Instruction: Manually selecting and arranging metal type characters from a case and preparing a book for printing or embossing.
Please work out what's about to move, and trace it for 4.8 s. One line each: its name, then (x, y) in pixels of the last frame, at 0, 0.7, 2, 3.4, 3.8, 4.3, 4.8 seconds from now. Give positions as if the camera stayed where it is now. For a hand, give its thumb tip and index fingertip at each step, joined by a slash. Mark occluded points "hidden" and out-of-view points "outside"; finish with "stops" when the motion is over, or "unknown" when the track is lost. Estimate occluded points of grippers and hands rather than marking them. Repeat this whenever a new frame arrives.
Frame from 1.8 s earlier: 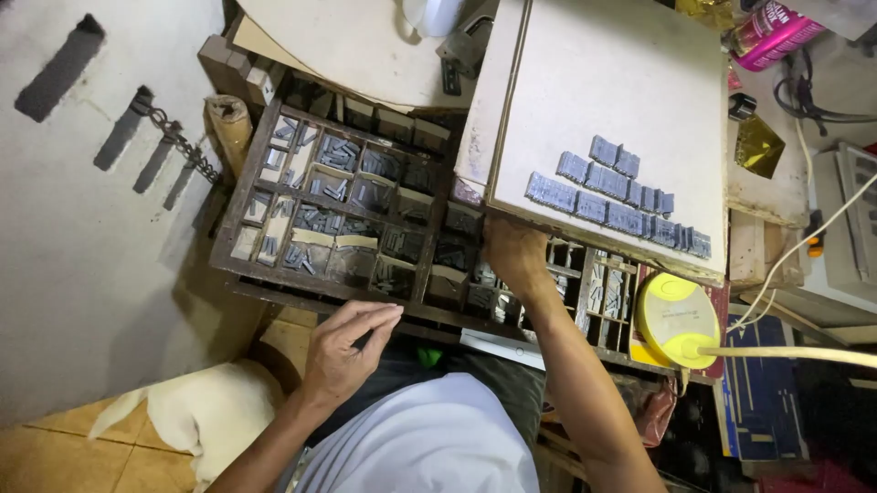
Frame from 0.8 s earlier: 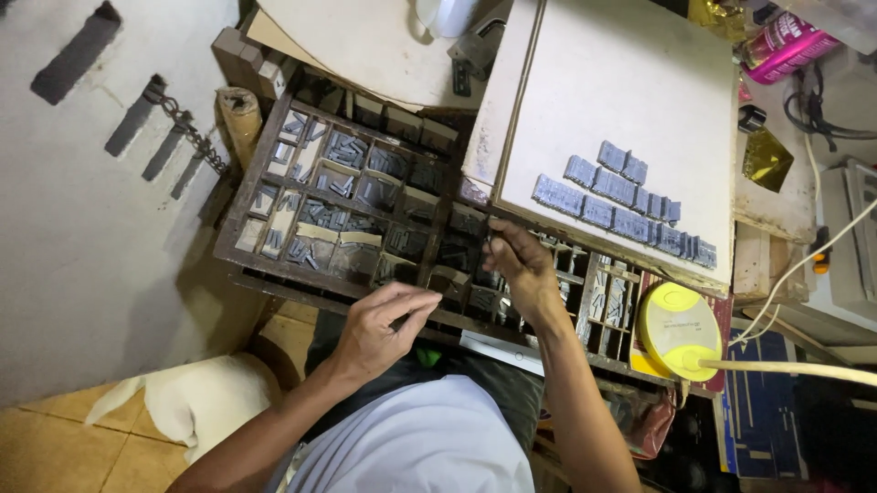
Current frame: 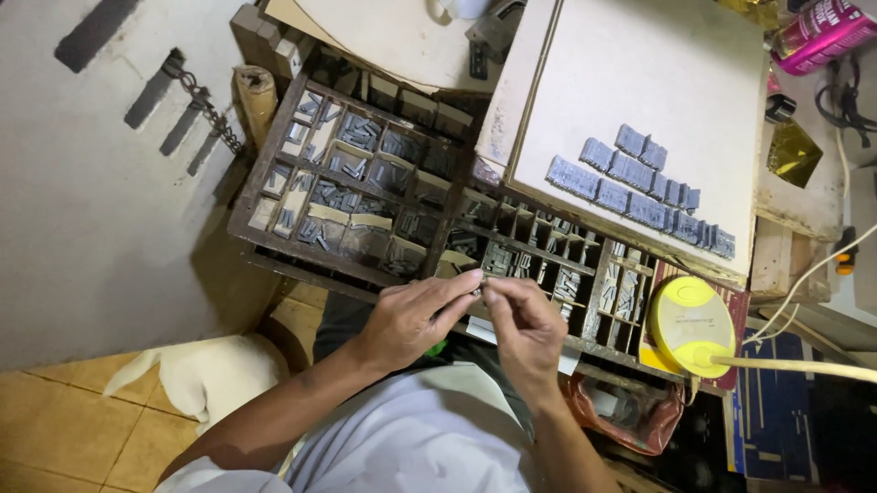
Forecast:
row of metal type: (478, 289) (458, 298) hidden (431, 316) (417, 309) (405, 311) (389, 309)
left hand: (469, 295)/(484, 269) (448, 308)/(455, 293) (399, 302)/(401, 296) (429, 319)/(435, 312) (419, 313)/(421, 300) (407, 314)/(409, 298) (394, 312)/(394, 294)
right hand: (493, 297)/(491, 283) (495, 321)/(492, 298) (387, 174)/(382, 181) (601, 406)/(598, 400) (630, 375)/(631, 364) (500, 313)/(503, 307) (471, 286)/(470, 277)

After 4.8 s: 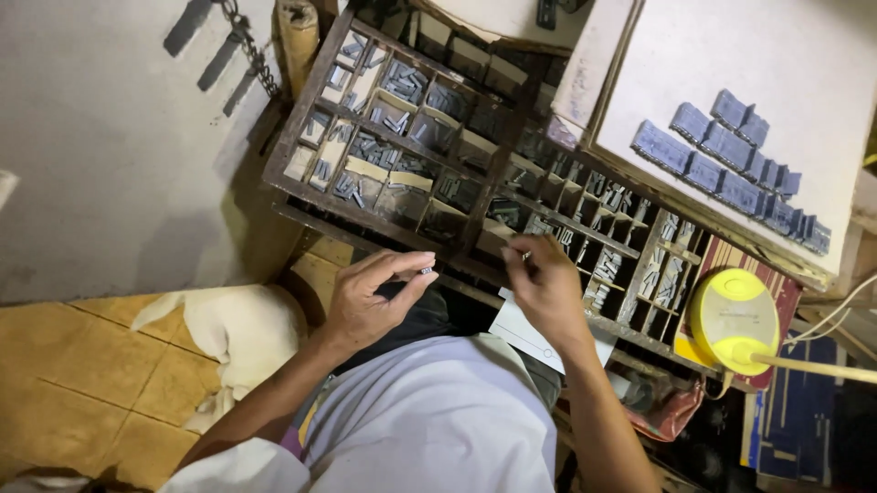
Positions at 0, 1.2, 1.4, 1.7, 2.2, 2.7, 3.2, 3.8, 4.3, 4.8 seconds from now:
row of metal type: (428, 270) (501, 307) (503, 320) (499, 314) hidden hidden hidden (477, 293) stops
single metal type piece: (526, 256) (521, 306) hidden hidden hidden hidden hidden hidden hidden hidden
left hand: (432, 273)/(435, 255) (497, 309)/(513, 290) (499, 320)/(517, 297) (497, 315)/(511, 291) (470, 308)/(484, 296) (470, 302)/(480, 289) (477, 296)/(485, 286) (479, 297)/(487, 268) (482, 295)/(491, 277) (478, 290)/(489, 275)
right hand: (509, 254)/(508, 245) (533, 308)/(523, 304) (513, 310)/(502, 311) (507, 309)/(493, 308) (606, 250)/(600, 243) (610, 214)/(585, 208) (601, 210)/(588, 237) (582, 211)/(585, 208) (574, 213)/(573, 207) (569, 219)/(572, 212)

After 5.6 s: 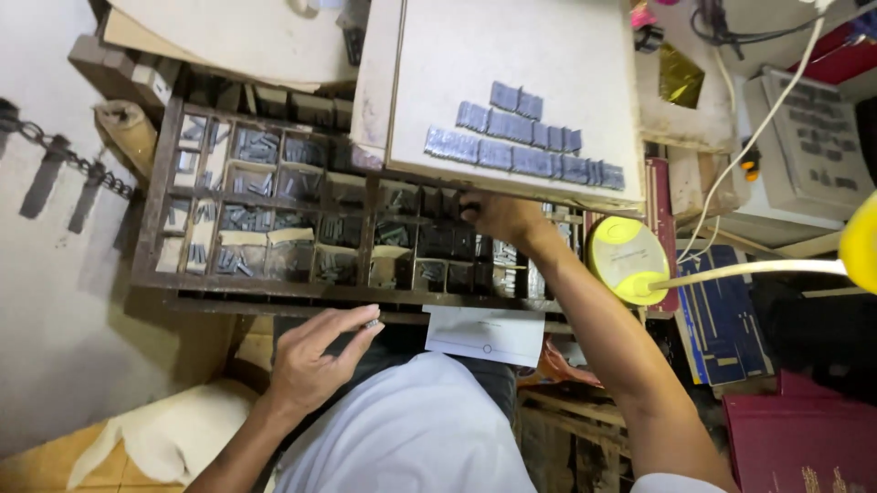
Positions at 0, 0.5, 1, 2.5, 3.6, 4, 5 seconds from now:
row of metal type: (371, 323) (363, 320) (353, 319) hidden (459, 323) (460, 325) (456, 331)
left hand: (379, 329)/(377, 311) (371, 326)/(368, 308) (360, 328)/(356, 310) (378, 313)/(381, 309) (457, 325)/(468, 303) (454, 327)/(460, 299) (455, 337)/(456, 306)
right hand: (459, 216)/(466, 220) (513, 175)/(466, 194) (500, 212)/(465, 197) (488, 214)/(483, 214) (472, 325)/(470, 313) (475, 330)/(474, 307) (475, 342)/(476, 316)

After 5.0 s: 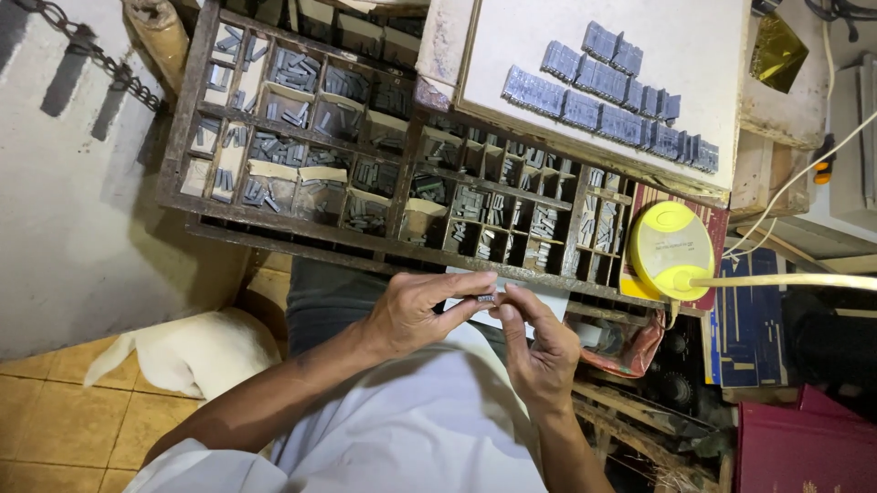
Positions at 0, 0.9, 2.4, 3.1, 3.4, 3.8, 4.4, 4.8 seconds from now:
row of metal type: (485, 299) hidden hidden (472, 290) (474, 317) (415, 278) (381, 249) hidden
left hand: (481, 304)/(489, 273) (406, 263)/(409, 247) (394, 242)/(389, 231) (474, 288)/(487, 267) (478, 320)/(488, 293) (421, 285)/(424, 258) (392, 255)/(390, 230) (363, 235)/(371, 218)
right hand: (503, 313)/(508, 287) (355, 76)/(343, 75) (453, 128)/(460, 125) (505, 291)/(507, 277) (482, 316)/(471, 305) (409, 184)/(402, 179) (341, 114)/(342, 117) (381, 169)/(377, 179)

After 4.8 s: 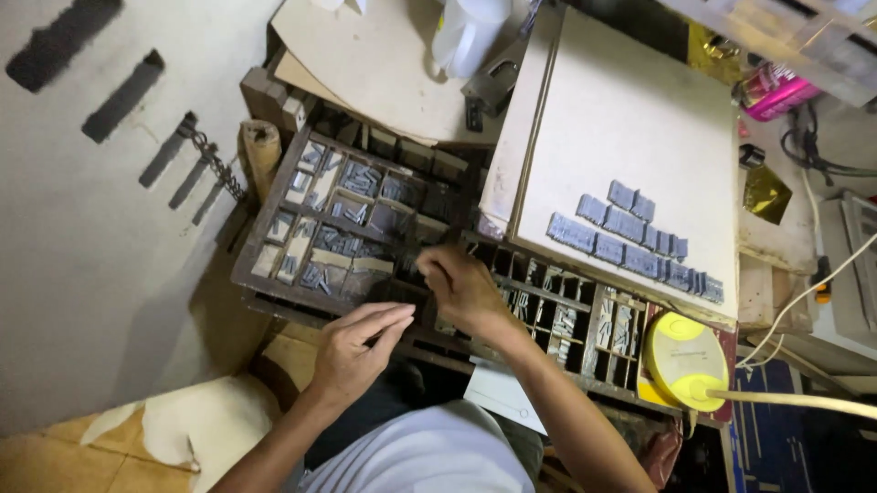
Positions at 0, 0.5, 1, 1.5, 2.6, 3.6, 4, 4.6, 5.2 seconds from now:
row of metal type: hidden hidden hidden hidden (506, 369) (526, 377) (520, 379) (519, 376) hidden
left hand: (408, 322)/(416, 308) (433, 366)/(454, 348) (438, 373)/(459, 356) (444, 357)/(462, 350) (505, 371)/(523, 355) (526, 379)/(546, 361) (519, 379)/(540, 361) (514, 376)/(532, 356) (493, 381)/(516, 332)
right hand: (427, 265)/(424, 273) (456, 359)/(453, 330) (559, 291)/(546, 282) (537, 289)/(536, 287) (545, 370)/(554, 367) (539, 384)/(532, 373) (532, 383)/(526, 375) (536, 386)/(529, 372) (518, 393)/(505, 370)

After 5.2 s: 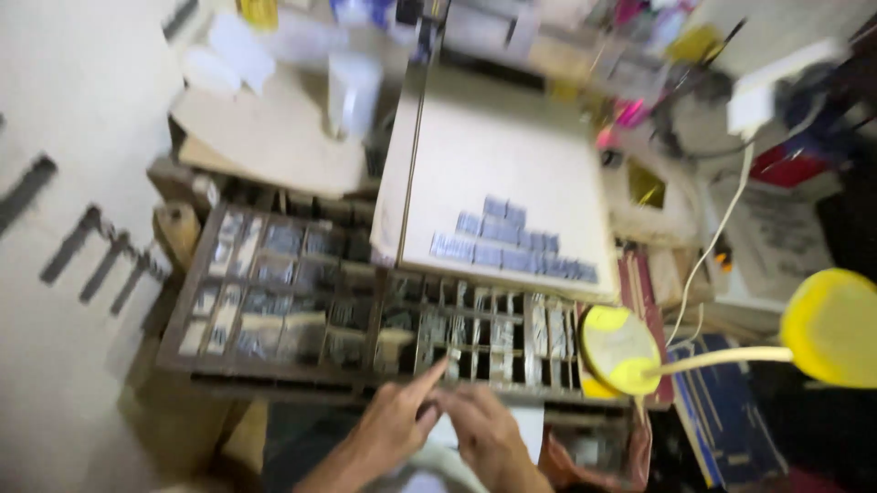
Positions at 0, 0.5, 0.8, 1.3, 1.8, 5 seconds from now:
left hand: (435, 408)/(447, 355) (450, 403)/(467, 369) unknown

